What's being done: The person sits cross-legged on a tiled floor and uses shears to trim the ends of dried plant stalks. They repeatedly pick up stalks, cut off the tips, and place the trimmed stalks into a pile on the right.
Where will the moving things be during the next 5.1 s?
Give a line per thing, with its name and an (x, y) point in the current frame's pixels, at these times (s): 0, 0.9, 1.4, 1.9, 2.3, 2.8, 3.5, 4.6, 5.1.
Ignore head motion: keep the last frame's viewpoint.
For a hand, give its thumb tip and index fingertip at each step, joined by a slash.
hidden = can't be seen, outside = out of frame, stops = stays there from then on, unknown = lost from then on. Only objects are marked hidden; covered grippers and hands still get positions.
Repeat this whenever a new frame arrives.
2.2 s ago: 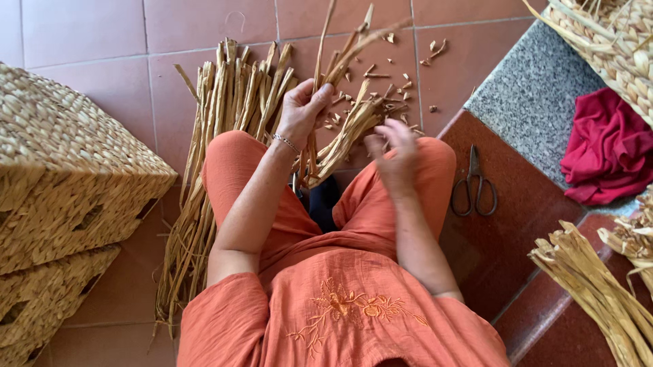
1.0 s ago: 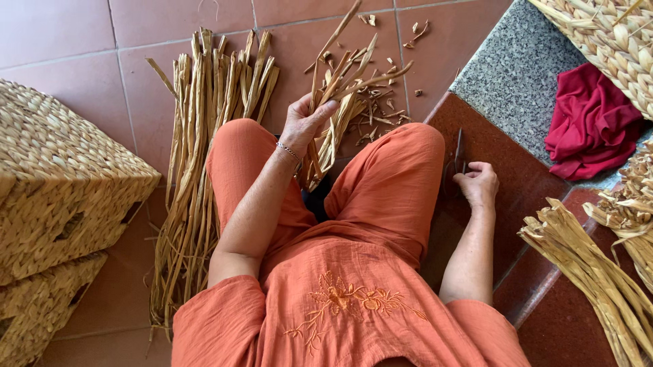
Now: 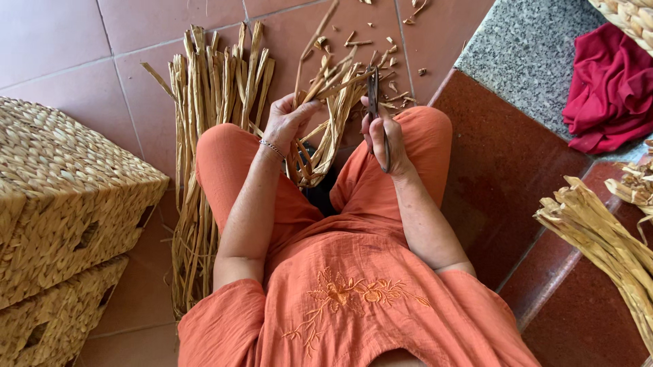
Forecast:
dark metal shears: (375, 112) (374, 112) (374, 116) (417, 114) (450, 136) (428, 146) (442, 159) stops
small bunch of dried stalks: (306, 127) (302, 143) (307, 142) (291, 145) (283, 149) (289, 145) (416, 189) (565, 302) (581, 328)
left hand: (315, 103)/(316, 107) (308, 109)/(318, 121) (308, 115)/(314, 134) (290, 107)/(285, 118) (267, 96)/(274, 96) (279, 115)/(274, 96) (400, 224)/(438, 153) (503, 238)/(554, 223) (498, 179)/(491, 162)
right hand: (378, 121)/(364, 99) (370, 114)/(362, 99) (380, 111)/(361, 118) (430, 101)/(400, 101) (438, 140)/(465, 130) (423, 161)/(438, 146) (390, 187)/(388, 174) outside unknown

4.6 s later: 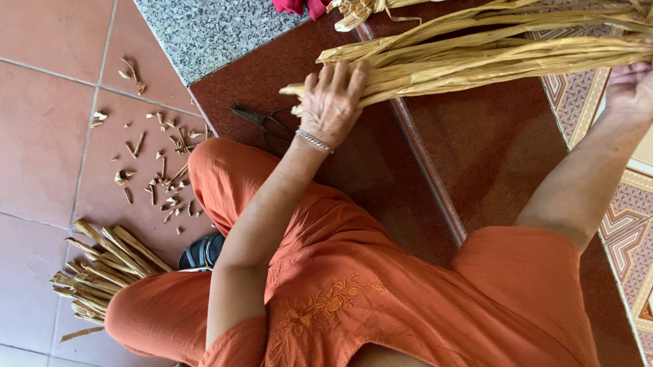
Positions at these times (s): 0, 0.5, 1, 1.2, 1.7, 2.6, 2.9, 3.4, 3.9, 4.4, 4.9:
dark metal shears: (265, 122) (265, 122) (265, 122) (265, 122) (265, 122) (265, 122) (266, 87) (266, 27) (141, 24) (146, 100) (146, 116)
small bunch of dried stalks: (474, 67) (478, 81) (481, 92) (484, 94) (468, 59) hidden hidden hidden hidden hidden hidden
bunch of long dried stalks: hidden hidden hidden hidden hidden hidden (166, 270) (137, 254) (73, 206) (184, 161) (163, 170)
left hand: (363, 104)/(362, 59) (305, 81)/(299, 71) (304, 112)/(311, 114) (313, 114)/(332, 114) (294, 80)/(299, 74) (118, 251)/(114, 249) (156, 252)/(139, 264) (121, 242)/(119, 242) (81, 190)/(58, 184) (212, 176)/(203, 165) (158, 150)/(162, 151)

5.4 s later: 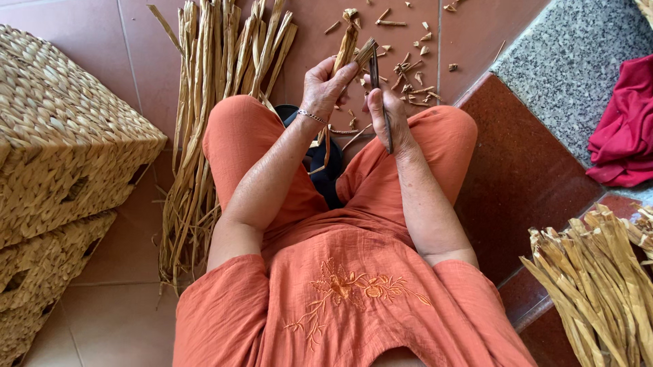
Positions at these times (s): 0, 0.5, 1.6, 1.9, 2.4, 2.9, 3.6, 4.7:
bunch of long dried stalks: (332, 87) (334, 93) (332, 93) (333, 95) (333, 95) (336, 99) stops
left hand: (354, 66)/(355, 66) (357, 74)/(357, 76) (354, 74)/(353, 73) (356, 75)/(356, 74) (356, 79)/(355, 79) (351, 73)/(350, 75) (347, 71)/(350, 76) (353, 78)/(354, 75)
right hand: (375, 90)/(367, 77) (375, 89)/(364, 89) (376, 86)/(357, 91) (376, 87)/(357, 102) (375, 88)/(356, 97) (390, 87)/(372, 95) (363, 94)/(364, 97) (385, 79)/(371, 95)

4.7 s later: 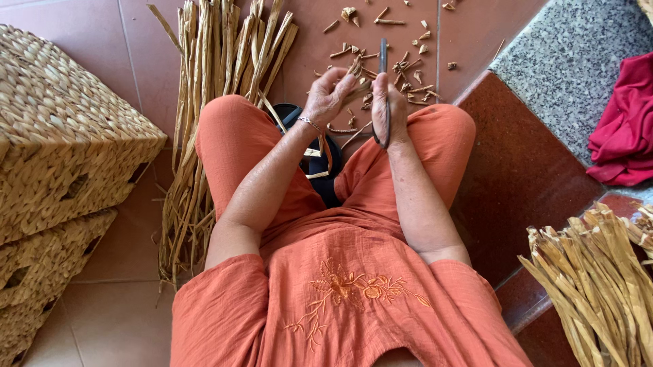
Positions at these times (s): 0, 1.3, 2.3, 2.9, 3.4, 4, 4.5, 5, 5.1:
dark metal shears: (383, 94) (390, 75) (377, 96) (383, 98) (377, 106) (376, 104) (387, 97) (391, 96) (384, 99)
bunch of long dried stalks: (332, 100) (311, 92) (337, 85) (328, 93) (334, 108) (337, 107) (344, 110) (342, 111) (336, 111)
left hand: (352, 75)/(353, 73) (326, 79)/(332, 65) (344, 60)/(345, 53) (341, 64)/(343, 63) (356, 86)/(354, 91) (357, 87)/(360, 92) (360, 107)/(356, 84) (361, 97)/(362, 92) (355, 90)/(356, 87)
right hand: (384, 77)/(370, 93) (376, 62)/(372, 72) (354, 104)/(362, 95) (376, 89)/(364, 86) (372, 94)/(362, 92) (374, 92)/(360, 99) (376, 85)/(370, 89) (376, 87)/(374, 87) (373, 88)/(366, 86)

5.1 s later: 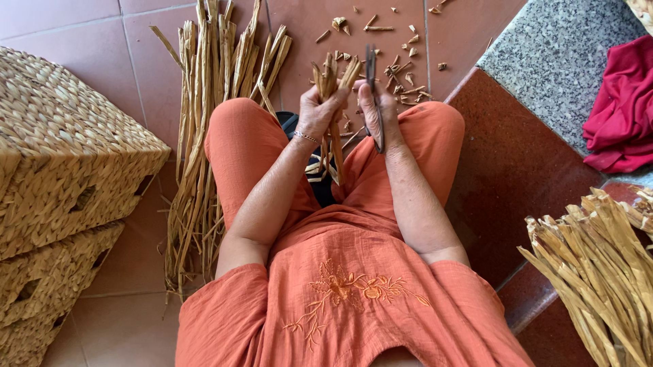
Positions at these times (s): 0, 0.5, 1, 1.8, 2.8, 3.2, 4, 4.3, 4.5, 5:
dark metal shears: (374, 98) (364, 105) (365, 104) (371, 97) (389, 85) (380, 96) (383, 89) (383, 90) (388, 83) (385, 90)
bunch of long dried stalks: (329, 112) (326, 112) (329, 115) (271, 101) (323, 107) (336, 112) (281, 82) (287, 80) (313, 85) (330, 112)
left hand: (345, 91)/(346, 88) (343, 86)/(342, 89) (347, 90)/(347, 93) (275, 62)/(275, 63) (342, 84)/(345, 75) (359, 104)/(360, 105) (284, 67)/(283, 61) (290, 61)/(288, 57) (326, 51)/(326, 55) (347, 102)/(345, 94)
right hand: (362, 87)/(356, 87) (358, 95)/(350, 97) (359, 93)/(356, 103) (367, 80)/(357, 99) (376, 71)/(369, 77) (363, 86)/(366, 91) (366, 83)/(368, 86) (365, 85)/(368, 87) (371, 76)/(371, 79) (363, 88)/(369, 88)

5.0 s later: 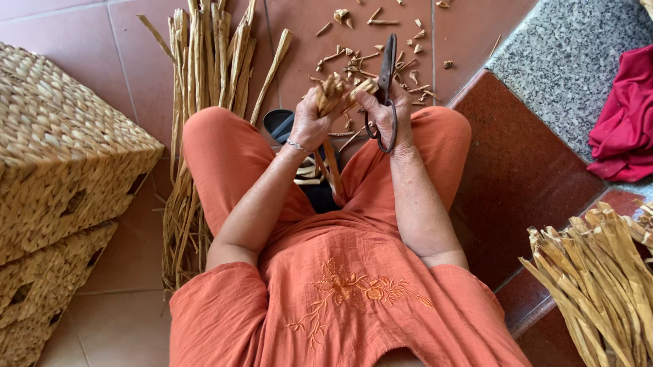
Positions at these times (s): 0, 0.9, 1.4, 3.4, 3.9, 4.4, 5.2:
dark metal shears: (384, 94) (385, 98) (362, 114) (495, 135) (485, 135) (486, 174) (486, 174)
bunch of long dried stalks: (326, 114) (338, 114) (326, 114) hidden hidden (422, 64) (462, 96)
left hand: (344, 104)/(342, 95) (357, 95)/(358, 92) (344, 81)/(343, 77) unknown
right hand: (361, 91)/(367, 91) (371, 89)/(366, 88) (352, 104)/(353, 101) (482, 141)/(510, 120) (474, 145)/(493, 131) (407, 107)/(431, 15) (628, 79)/(582, 75)

